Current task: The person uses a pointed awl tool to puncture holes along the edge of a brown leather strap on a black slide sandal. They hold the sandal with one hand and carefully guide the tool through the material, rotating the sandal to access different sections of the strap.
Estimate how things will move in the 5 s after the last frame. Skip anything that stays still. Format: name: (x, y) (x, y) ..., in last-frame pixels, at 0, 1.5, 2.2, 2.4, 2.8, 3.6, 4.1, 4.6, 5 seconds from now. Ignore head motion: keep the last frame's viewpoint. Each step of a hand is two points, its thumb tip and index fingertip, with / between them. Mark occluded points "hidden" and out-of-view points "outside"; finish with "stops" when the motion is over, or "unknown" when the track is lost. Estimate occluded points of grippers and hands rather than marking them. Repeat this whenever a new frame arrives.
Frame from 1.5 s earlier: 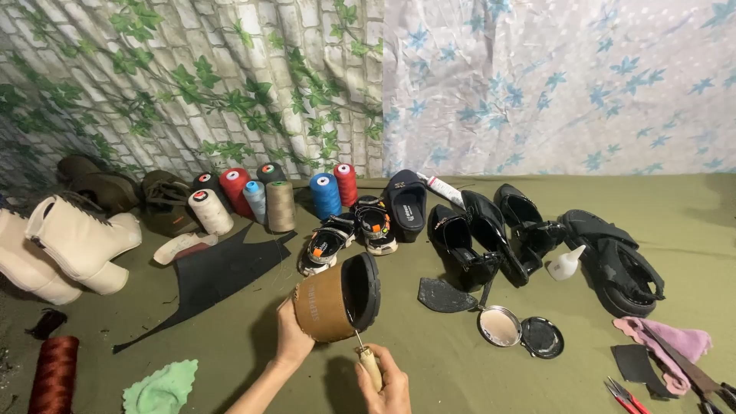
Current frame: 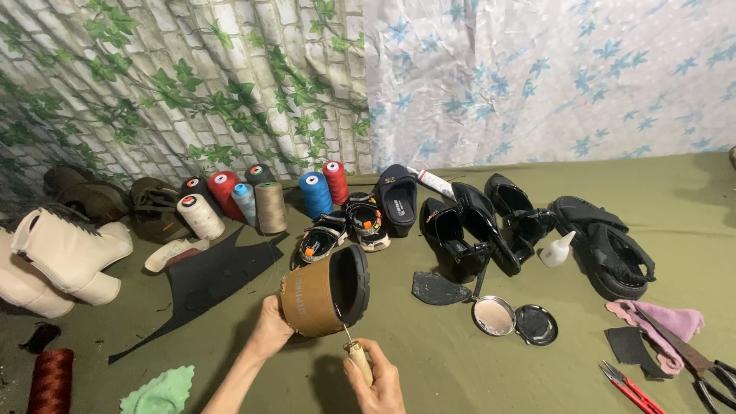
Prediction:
black slide sandal with brown strap: (323, 293) (316, 282) (321, 260) (317, 260) (311, 266) (304, 272) stops
awl with wooden handle: (358, 355) (348, 339) (357, 305) (354, 307) (351, 313) (351, 319) (355, 318) stops
left hand: (308, 314)/(304, 323) (291, 311)/(296, 300) (307, 289)/(302, 298) (304, 291)/(298, 299) (298, 291)/(299, 297) (292, 279)/(295, 268) (288, 278)/(299, 260) (281, 279)/(289, 260) (280, 286)/(284, 262)
right hand: (346, 361)/(348, 351) (338, 345)/(335, 335) (350, 311)/(351, 304) (350, 314)/(352, 303) (347, 322)/(351, 304) (344, 328)/(345, 315) (348, 326)/(346, 316) (348, 325)/(346, 312) (353, 321)/(352, 309)

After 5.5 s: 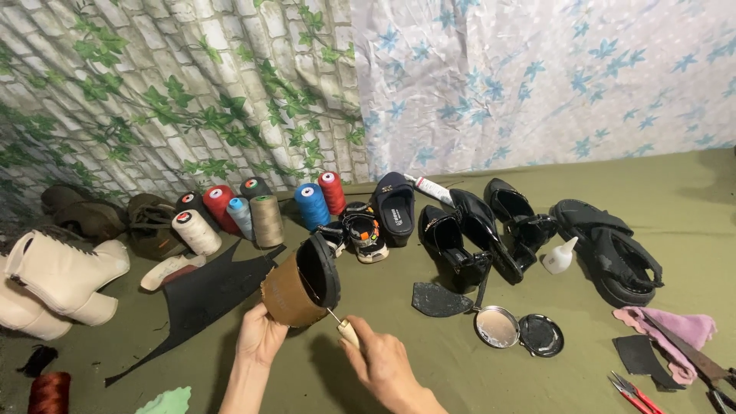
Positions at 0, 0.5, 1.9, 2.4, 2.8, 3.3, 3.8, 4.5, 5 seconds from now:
black slide sandal with brown strap: (300, 284) (314, 291) (299, 299) (291, 304) (290, 306) (291, 310) (297, 302) stops
awl with wooden handle: (346, 331) (344, 350) (332, 356) (328, 365) (329, 366) (330, 367) (337, 355) stops
left hand: (277, 297)/(282, 275) (277, 307)/(280, 298) (248, 276)/(293, 317) (234, 285)/(288, 320) (229, 288)/(284, 319) (230, 294)/(288, 320) (244, 287)/(294, 309) (255, 294)/(299, 305) (263, 303)/(301, 310)
right hand: (345, 343)/(348, 324) (335, 364)/(344, 350) (326, 373)/(335, 359) (321, 379)/(326, 361) (320, 380)/(327, 362) (325, 381)/(331, 364) (335, 369)/(340, 348) stops

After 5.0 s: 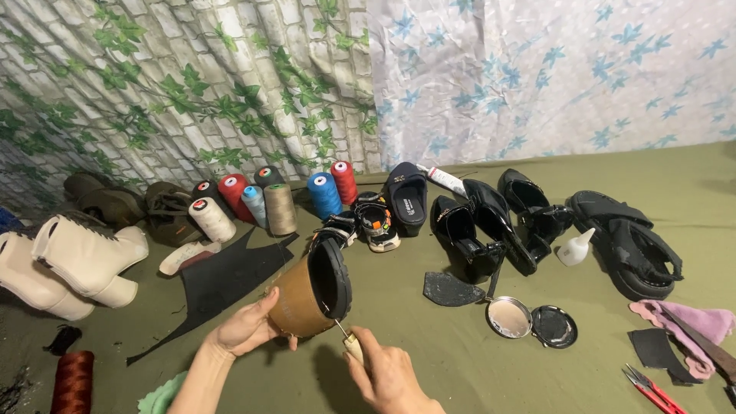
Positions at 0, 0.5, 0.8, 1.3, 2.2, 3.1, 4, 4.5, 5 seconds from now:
black slide sandal with brown strap: (309, 291) (306, 295) (306, 304) (296, 313) (305, 301) (313, 286) (313, 294) (319, 302) (309, 308)
awl with wooden handle: (352, 345) (351, 346) (355, 354) (352, 359) (360, 345) (366, 338) (360, 346) (352, 357) (344, 364)
left hand: (279, 289)/(315, 297) (270, 302)/(295, 283) (262, 304)/(302, 287) (238, 306)/(305, 297) (249, 293)/(308, 284) (265, 291)/(288, 276) (308, 308)/(307, 308) (311, 304)/(308, 294) (299, 307)/(302, 290)
right hand: (351, 357)/(353, 336) (348, 359)/(350, 338) (350, 365)/(350, 355) (346, 371)/(344, 355) (353, 354)/(350, 345) (361, 348)/(359, 337) (354, 357)/(352, 345) (345, 370)/(352, 355) (341, 381)/(347, 354)

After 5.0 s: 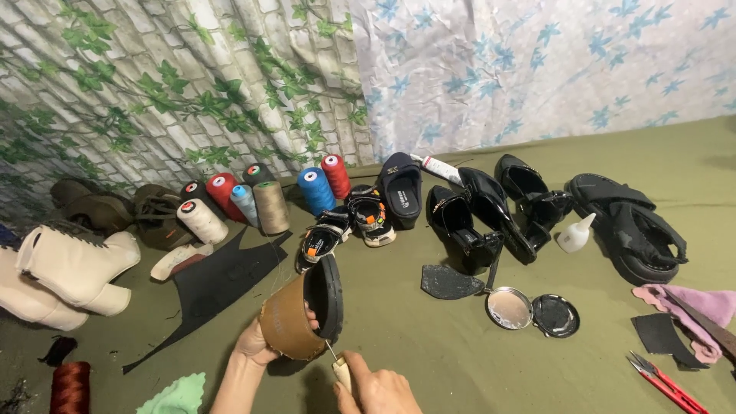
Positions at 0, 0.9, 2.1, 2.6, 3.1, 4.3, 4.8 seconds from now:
black slide sandal with brown strap: (301, 313) (300, 314) (298, 302) (308, 289) (314, 285) (357, 295) (353, 296)
awl with wooden handle: (340, 368) (348, 357) (349, 355) (354, 347) (358, 344) (397, 329) (395, 331)
left hand: (291, 313)/(294, 294) (275, 314)/(304, 288) (272, 304)/(300, 295) (302, 313)/(305, 289) (311, 319)/(314, 305) (370, 304)/(344, 320) (379, 305)/(354, 319)
right hand: (338, 387)/(343, 356) (346, 369)/(344, 347) (345, 366)/(342, 351) (347, 357)/(346, 339) (351, 355)/(348, 337) (392, 333)/(400, 311) (393, 335)/(397, 306)

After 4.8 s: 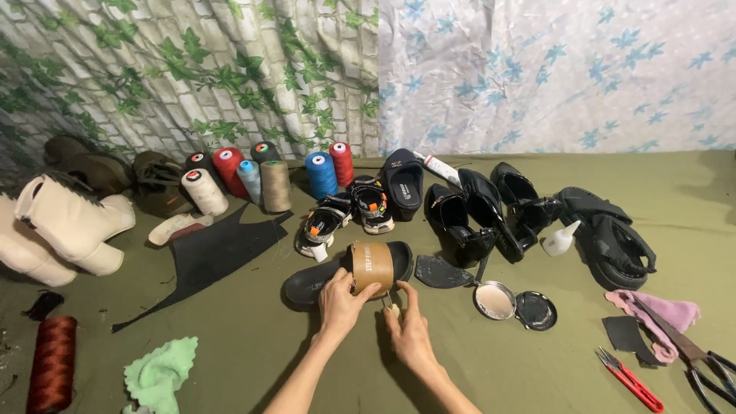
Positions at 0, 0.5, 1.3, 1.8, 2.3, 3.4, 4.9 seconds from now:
awl with wooden handle: (391, 308) (392, 309) (392, 312) (393, 312) (392, 307) (395, 307) (433, 336)
left hand: (377, 284)/(352, 295) (379, 280)/(357, 284) (377, 280)/(356, 291) (375, 278)/(355, 290) (374, 272)/(356, 285) (374, 270)/(358, 282) (375, 264)/(361, 276)
right hand: (390, 311)/(395, 286) (391, 309)/(396, 295) (389, 318)/(401, 326) (390, 315)/(400, 324) (392, 301)/(391, 320) (399, 298)/(392, 310) (434, 336)/(440, 366)

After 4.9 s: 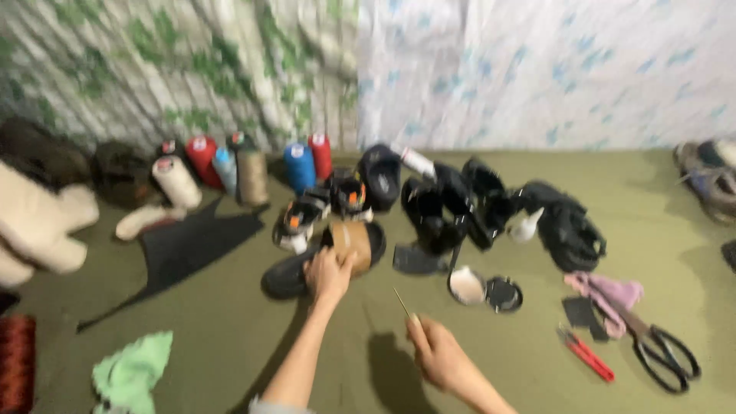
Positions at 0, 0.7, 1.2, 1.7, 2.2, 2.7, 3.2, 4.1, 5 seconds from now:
black slide sandal with brown strap: (331, 258) (326, 236) (318, 283) (327, 286) (335, 302) (336, 316) (341, 318) (308, 278) (308, 288)
awl with wooden handle: (411, 317) (403, 294) (378, 263) (364, 257) (371, 262) (387, 278) (388, 284) (378, 256) (362, 300)
left hand: (353, 253)/(339, 266) (329, 227)/(329, 228) (327, 257)/(331, 253) (330, 261)/(338, 266) (337, 289)/(331, 301) (302, 284)/(309, 275) (321, 315)/(327, 311) (321, 273)/(317, 268) (316, 265)/(318, 262)
right hand: (411, 318)/(417, 345) (401, 297)/(410, 316) (373, 274)/(370, 246) (357, 271)/(359, 259) (354, 284)/(358, 266) (370, 295)/(376, 290) (378, 295)/(379, 293) (368, 264)/(360, 262) (369, 309)/(369, 302)

